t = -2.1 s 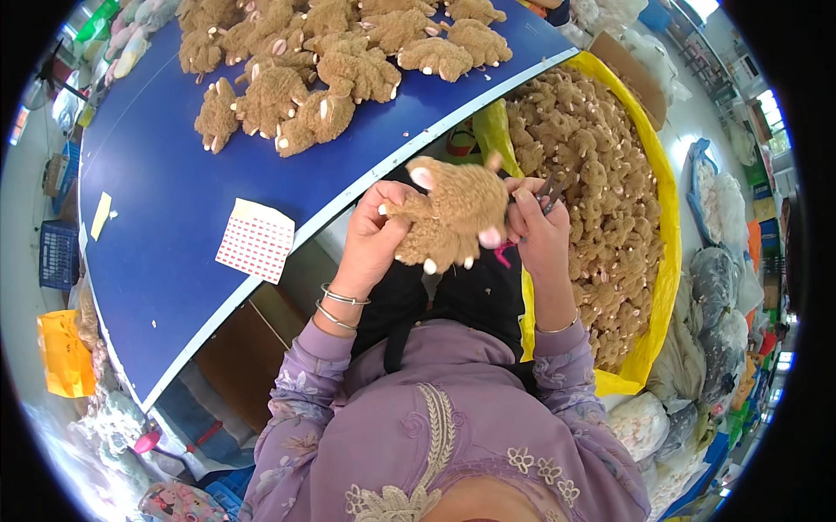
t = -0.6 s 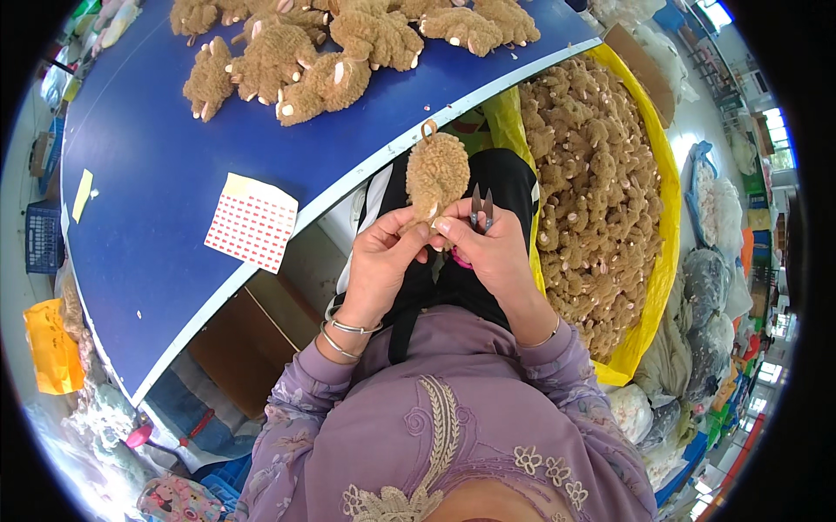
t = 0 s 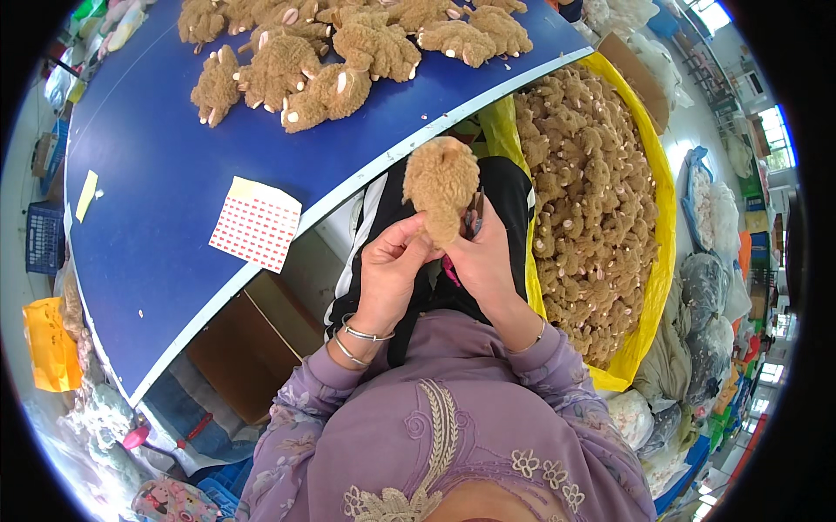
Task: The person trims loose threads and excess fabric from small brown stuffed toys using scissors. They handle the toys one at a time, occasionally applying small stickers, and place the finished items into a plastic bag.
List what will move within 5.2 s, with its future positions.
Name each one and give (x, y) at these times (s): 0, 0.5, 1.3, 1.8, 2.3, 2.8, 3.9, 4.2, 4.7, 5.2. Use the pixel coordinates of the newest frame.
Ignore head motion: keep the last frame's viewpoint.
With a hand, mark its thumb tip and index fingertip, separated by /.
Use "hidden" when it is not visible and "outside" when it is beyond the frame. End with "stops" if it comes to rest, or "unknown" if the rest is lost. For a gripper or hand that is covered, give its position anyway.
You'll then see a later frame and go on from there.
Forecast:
brown plush toy: (440, 187) (444, 198) (422, 203) (117, 225) (111, 234) stops
brown plush toy: (327, 97) (327, 97) (327, 97) (327, 97) (327, 97) (327, 97) (350, 128) (362, 114) (365, 111) (469, 176)
thread snips with pink cord: (475, 214) (498, 187) (478, 192) (472, 194) (452, 208) (447, 194) (410, 142) (430, 161) (483, 161) (520, 171)
sheet of red stickers: (256, 224) (256, 224) (256, 224) (256, 224) (256, 224) (283, 111) (164, 206) stops
left hand: (423, 234)/(430, 215) (413, 232)/(429, 221) (390, 220)/(411, 215) (113, 262)/(122, 250) (277, 199)/(234, 153) (312, 69)/(259, 44) (367, 165)/(365, 127) (385, 165)/(387, 136) (390, 165)/(389, 153) (426, 238)/(420, 211)
right hand: (435, 215)/(447, 215) (484, 193)/(475, 181) (449, 197)/(435, 184) (446, 202)/(440, 209) (429, 222)/(431, 232) (422, 205)/(424, 213) (385, 148)/(388, 137) (400, 162)/(409, 151) (449, 154)/(447, 162) (484, 183)/(477, 161)

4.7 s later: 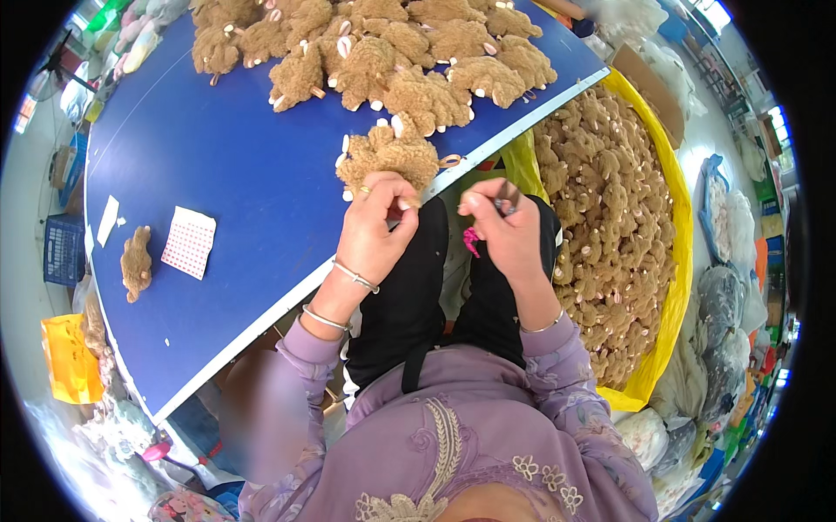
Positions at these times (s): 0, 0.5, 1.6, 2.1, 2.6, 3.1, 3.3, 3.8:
brown plush toy: (388, 159) (492, 225) (500, 236) (513, 240) (516, 239) (516, 246) (516, 244) (495, 223)
thread snips with pink cord: (503, 205) (539, 213) (552, 265) (566, 229) (571, 230) (551, 242) (559, 240) (564, 232)
left hand: (412, 208)/(411, 197) (447, 284)/(442, 259) (483, 238)/(492, 234) (516, 265)/(506, 234) (489, 233)/(488, 230) (497, 252)/(487, 249) (495, 248)/(486, 247) (498, 227)/(497, 205)
right hand: (470, 198)/(468, 205) (504, 227)/(497, 204) (529, 257)/(533, 251) (537, 228)/(535, 223) (546, 226)/(543, 223) (523, 249)/(527, 248) (526, 250)/(534, 249) (537, 237)/(541, 235)

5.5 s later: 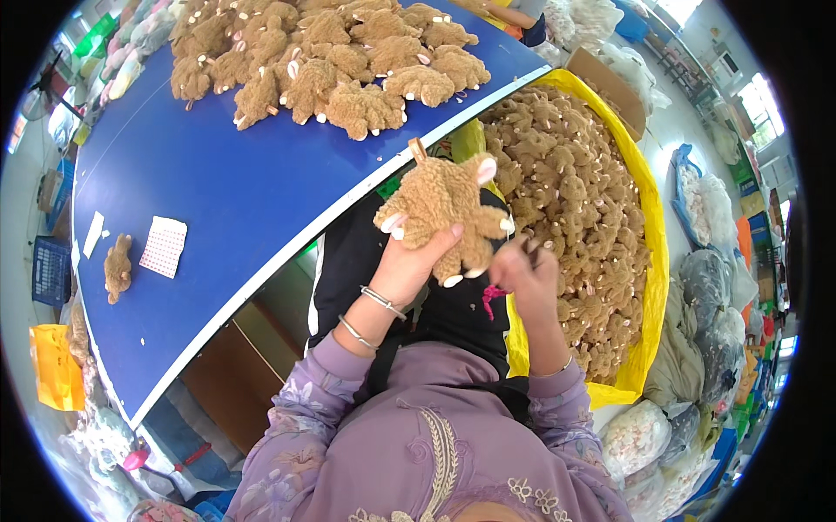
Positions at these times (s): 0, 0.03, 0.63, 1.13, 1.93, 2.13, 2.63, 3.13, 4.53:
brown plush toy: (444, 211) (443, 212) (496, 220) (478, 246) (633, 178) hidden hidden hidden hidden
brown plush toy: (364, 108) (364, 108) (364, 108) (364, 108) (364, 108) (369, 107) (416, 193) (450, 198) (427, 194)
thread snips with pink cord: (530, 249) (545, 240) (569, 214) (544, 229) (628, 259) (564, 238) (528, 195) (527, 182) (522, 212)
left hand: (457, 230)/(449, 205) (460, 234)/(453, 209) (390, 186)/(421, 189) (480, 267)/(470, 208) (393, 135)/(386, 110) (370, 129)/(366, 97) (406, 180)/(411, 173) (397, 155)/(426, 162) (414, 198)/(418, 179)
right hand: (496, 251)/(494, 258) (512, 243)/(506, 248) (550, 207)/(534, 206) (514, 223)/(509, 230) (632, 236)/(624, 224) (554, 232)/(542, 226) (499, 197)/(491, 195) (492, 180)/(485, 178) (492, 205)/(495, 208)

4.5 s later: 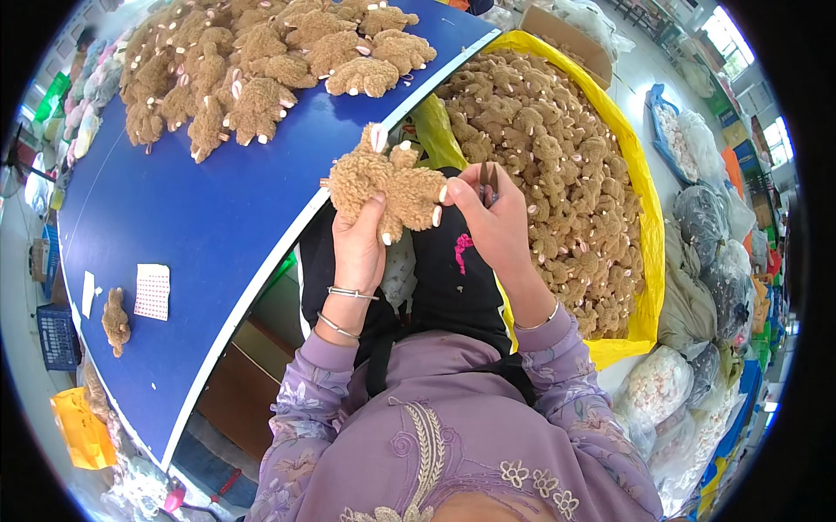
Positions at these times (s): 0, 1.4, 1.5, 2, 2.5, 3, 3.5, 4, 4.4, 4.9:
brown plush toy: (385, 188) (410, 225) (414, 208) (402, 220) (424, 204) (409, 198) (404, 197) (445, 200) (439, 201) hidden
thread snips with pink cord: (489, 187) (485, 181) (491, 169) (487, 190) (501, 178) (495, 177) (494, 193) (503, 178) (499, 189) (494, 201)
left hand: (375, 194)/(376, 174) (373, 205)/(399, 181) (362, 212)/(395, 178) (386, 207)/(397, 182) (345, 208)/(378, 169) (400, 207)/(403, 193) (394, 205)/(396, 191) (409, 213)/(398, 199) (389, 179)/(390, 186) (270, 128)/(252, 107)
right hand: (454, 186)/(460, 188) (449, 184)/(447, 191) (452, 171)/(452, 183) (451, 182)/(449, 186) (473, 172)/(462, 177) (477, 173)/(461, 181) (460, 195)/(459, 186) (470, 190)/(463, 173) (479, 189)/(473, 187) (476, 202)/(468, 204)

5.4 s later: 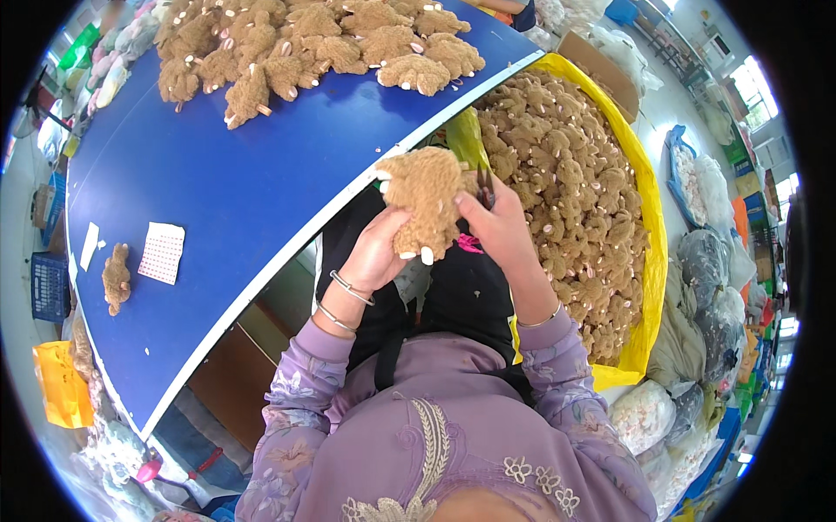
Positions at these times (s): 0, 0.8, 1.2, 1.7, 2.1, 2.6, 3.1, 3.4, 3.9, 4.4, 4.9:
brown plush toy: (425, 200) (429, 204) (430, 207) (429, 209) (433, 212) (431, 209) (456, 220) (443, 230) (449, 238) (453, 238) (454, 246)
thread snips with pink cord: (486, 191) (464, 226) (519, 204) (455, 210) (451, 210) (477, 204) (502, 199) (516, 196) (503, 195) (488, 192) (483, 182)
left hand: (408, 207)/(433, 192) (411, 184)/(422, 178) (402, 180)/(420, 174) (405, 185)/(424, 181) (414, 188)/(429, 183) (416, 188)/(422, 182) (412, 207)/(413, 185) (430, 216)/(428, 196) (449, 251)/(450, 215) (446, 260)/(452, 228) (447, 268)/(457, 239)
right hand: (456, 197)/(457, 179) (439, 223)/(451, 215) (485, 201)/(479, 209) (453, 225)/(464, 218) (449, 222)/(462, 217) (470, 225)/(486, 194) (470, 223)/(461, 195) (482, 206)/(478, 187) (479, 199)/(474, 202) (458, 199)/(473, 206) (454, 185)/(461, 199)

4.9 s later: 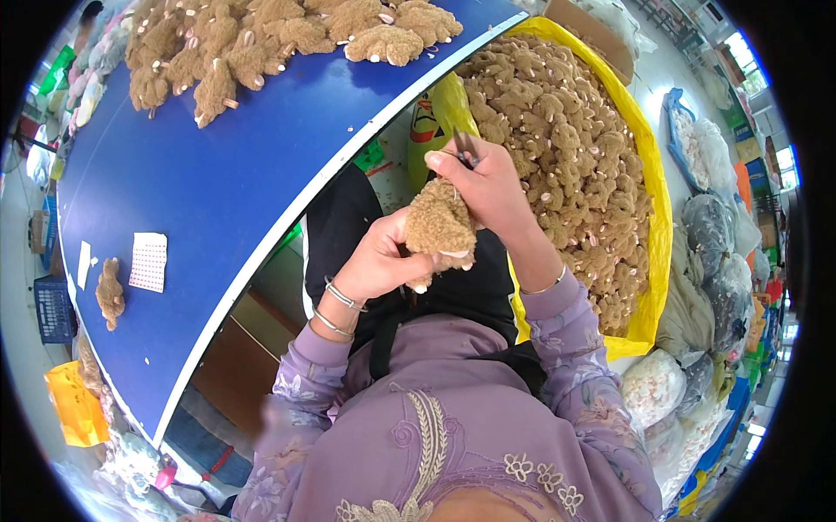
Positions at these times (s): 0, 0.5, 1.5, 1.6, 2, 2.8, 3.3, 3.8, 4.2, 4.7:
brown plush toy: (439, 224) (404, 198) (432, 182) (432, 179) (405, 152) (414, 132) (414, 132) hidden hidden hidden
thread snips with pink cord: (465, 153) (466, 172) (501, 160) (506, 161) (479, 214) (523, 135) (448, 183) (471, 180) (495, 177) (534, 173)
left hand: (432, 249)/(442, 217) (374, 180)/(398, 168) (406, 187)/(404, 188) (404, 186)/(402, 187) (396, 179)/(390, 181) (375, 220)/(381, 233) (357, 237)/(354, 238) (349, 257)/(344, 253) (357, 250)/(355, 246) (418, 116)/(419, 92)
right hand: (432, 158)/(443, 173) (449, 174)/(439, 178) (479, 155)/(469, 165) (486, 154)/(477, 166) (442, 214)/(449, 201) (506, 134)/(494, 145) (439, 186)/(444, 189) (418, 220)/(421, 212) (439, 171)/(438, 165) (517, 168)/(509, 175)

